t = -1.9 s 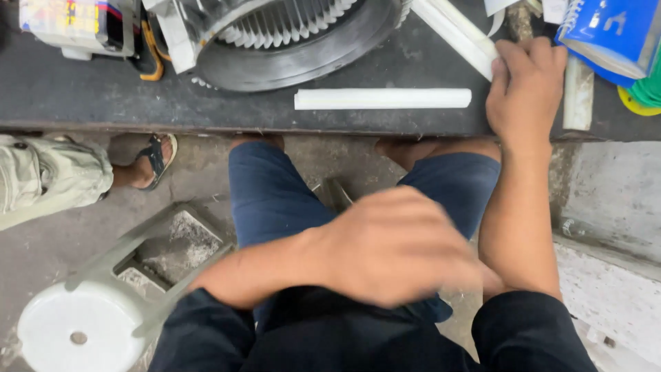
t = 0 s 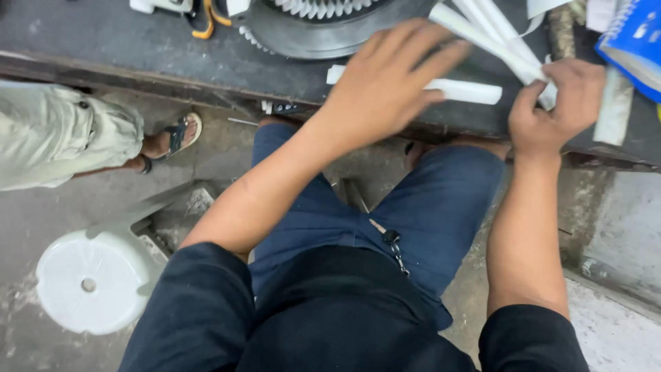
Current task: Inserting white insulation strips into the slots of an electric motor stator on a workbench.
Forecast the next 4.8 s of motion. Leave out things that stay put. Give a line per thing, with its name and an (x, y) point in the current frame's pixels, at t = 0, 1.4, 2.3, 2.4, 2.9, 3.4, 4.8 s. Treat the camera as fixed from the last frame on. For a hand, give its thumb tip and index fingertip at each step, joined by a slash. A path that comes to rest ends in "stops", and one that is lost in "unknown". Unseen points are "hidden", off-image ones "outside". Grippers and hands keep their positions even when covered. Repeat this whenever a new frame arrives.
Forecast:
white insulation strip: (491, 52) (479, 63) (433, 77) (433, 77) (454, 71) (447, 72) (457, 73)
left hand: (442, 93)/(464, 46) (414, 69)/(426, 45) (407, 70)/(406, 72) (408, 69)/(407, 70) (409, 69)/(403, 75) (410, 65)/(401, 74) (437, 67)/(444, 70)
right hand: (552, 77)/(545, 72) (441, 68)/(444, 52) (411, 74)/(413, 72) (410, 72)/(413, 70) (418, 69)/(417, 63) (436, 73)/(444, 54) (451, 74)/(460, 59)

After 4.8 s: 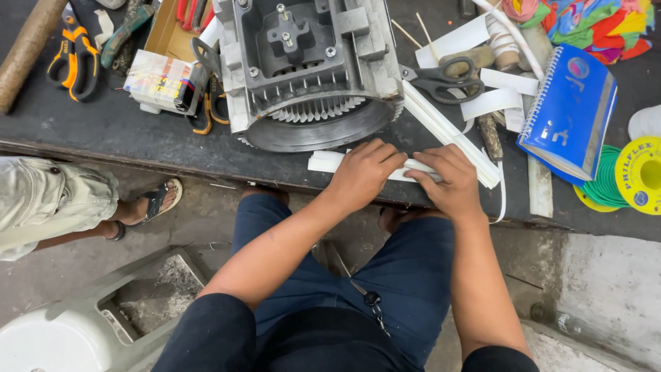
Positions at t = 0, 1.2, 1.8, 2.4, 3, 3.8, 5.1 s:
white insulation strip: (411, 164) (401, 160) stops
left hand: (395, 159)/(401, 161) (408, 163)/(408, 165) (406, 162)/(409, 162) (404, 162)/(410, 161) (402, 161)/(409, 163) (405, 165)/(414, 157) (409, 167)/(408, 170)
right hand: (406, 165)/(412, 154) (422, 165)/(429, 166) (432, 164)/(435, 165) (442, 167)/(447, 168) (460, 167)/(460, 174) (460, 170)/(463, 170) (423, 168)/(428, 168)

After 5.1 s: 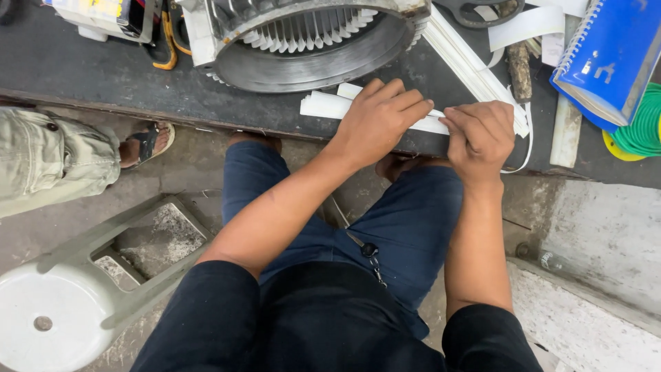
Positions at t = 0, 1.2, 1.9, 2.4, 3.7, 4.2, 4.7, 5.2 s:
white insulation strip: (411, 106) (425, 106) (433, 107) (456, 109) (477, 117) (381, 105) (391, 109) (391, 109)
left hand: (423, 109)/(422, 113) (422, 106)/(422, 105) (403, 95)/(412, 106) (413, 99)/(418, 100) (418, 132)/(417, 102) (325, 124)/(303, 95) (375, 139)/(370, 119) (424, 126)/(421, 115)
right hand: (439, 111)/(446, 111) (440, 109)/(451, 104) (438, 110)/(444, 105) (450, 106)/(453, 105) (466, 117)/(476, 108) (395, 123)/(404, 104) (511, 90)/(516, 80) (496, 97)/(508, 80)

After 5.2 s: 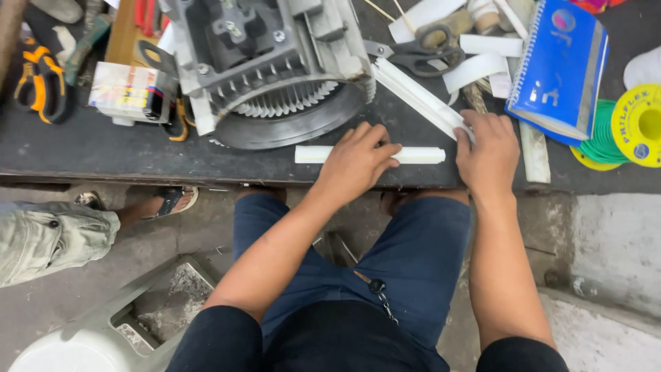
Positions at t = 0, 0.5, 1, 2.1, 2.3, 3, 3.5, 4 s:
white insulation strip: hidden (434, 86) (432, 84) (440, 149) stops
left hand: (397, 163)/(393, 154) (395, 162)/(394, 150) (391, 159)/(390, 135) (386, 143)/(389, 115) (383, 141)/(389, 130) (393, 151)/(396, 137) (392, 148)/(391, 147) (388, 147)/(384, 152)
right hand: (458, 131)/(464, 117) (475, 117)/(478, 112) (465, 116)/(470, 114) (488, 163)/(483, 158) (467, 159)/(472, 146) (397, 150)/(400, 136) (398, 145)/(399, 145) (398, 145)/(398, 145)

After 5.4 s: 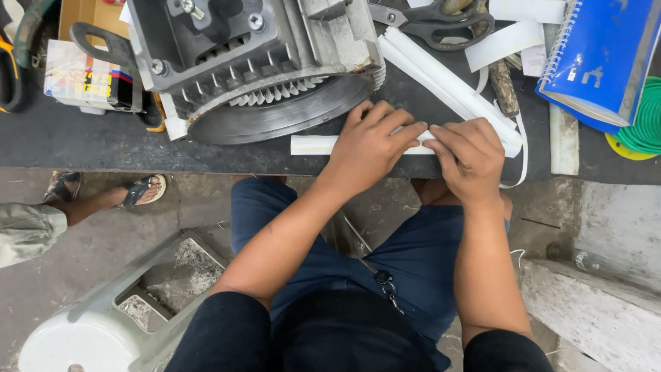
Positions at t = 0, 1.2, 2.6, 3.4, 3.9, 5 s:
white insulation strip: (434, 135) (423, 127) (419, 130) (418, 125) (379, 141) (373, 145)
left hand: (418, 137)/(421, 129) (412, 133)/(416, 117) (440, 137)/(431, 133) (437, 132)/(431, 127) (393, 141)/(390, 143) (387, 150)/(388, 140)
right hand: (426, 133)/(431, 127) (445, 136)/(451, 126) (452, 141)/(468, 129) (485, 136)/(494, 130) (446, 145)/(453, 140) (464, 106)/(466, 100)

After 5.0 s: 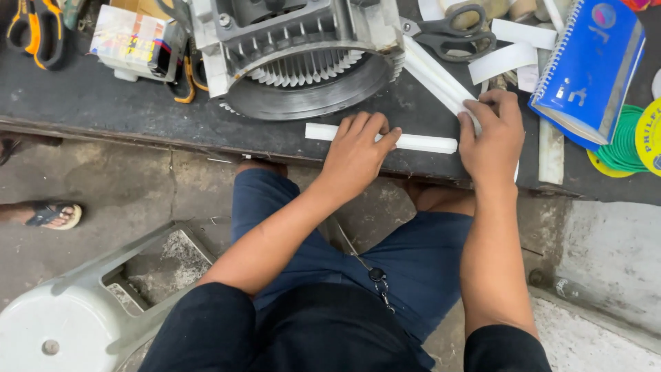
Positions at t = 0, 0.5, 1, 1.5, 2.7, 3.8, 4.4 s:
white insulation strip: (446, 85) (413, 133) (398, 131) (415, 134) (394, 134) (383, 130) (375, 127)
left hand: (394, 143)/(396, 134) (385, 135)/(385, 104) (380, 138)/(380, 113) (376, 134)/(378, 124) (378, 139)/(384, 121) (362, 123)/(368, 118) (357, 120)/(373, 117)
right hand: (466, 110)/(467, 105) (463, 144)/(449, 141) (460, 124)/(447, 118) (389, 133)/(392, 130) (398, 128)/(398, 129) (392, 135)/(409, 117) (390, 137)/(407, 118)

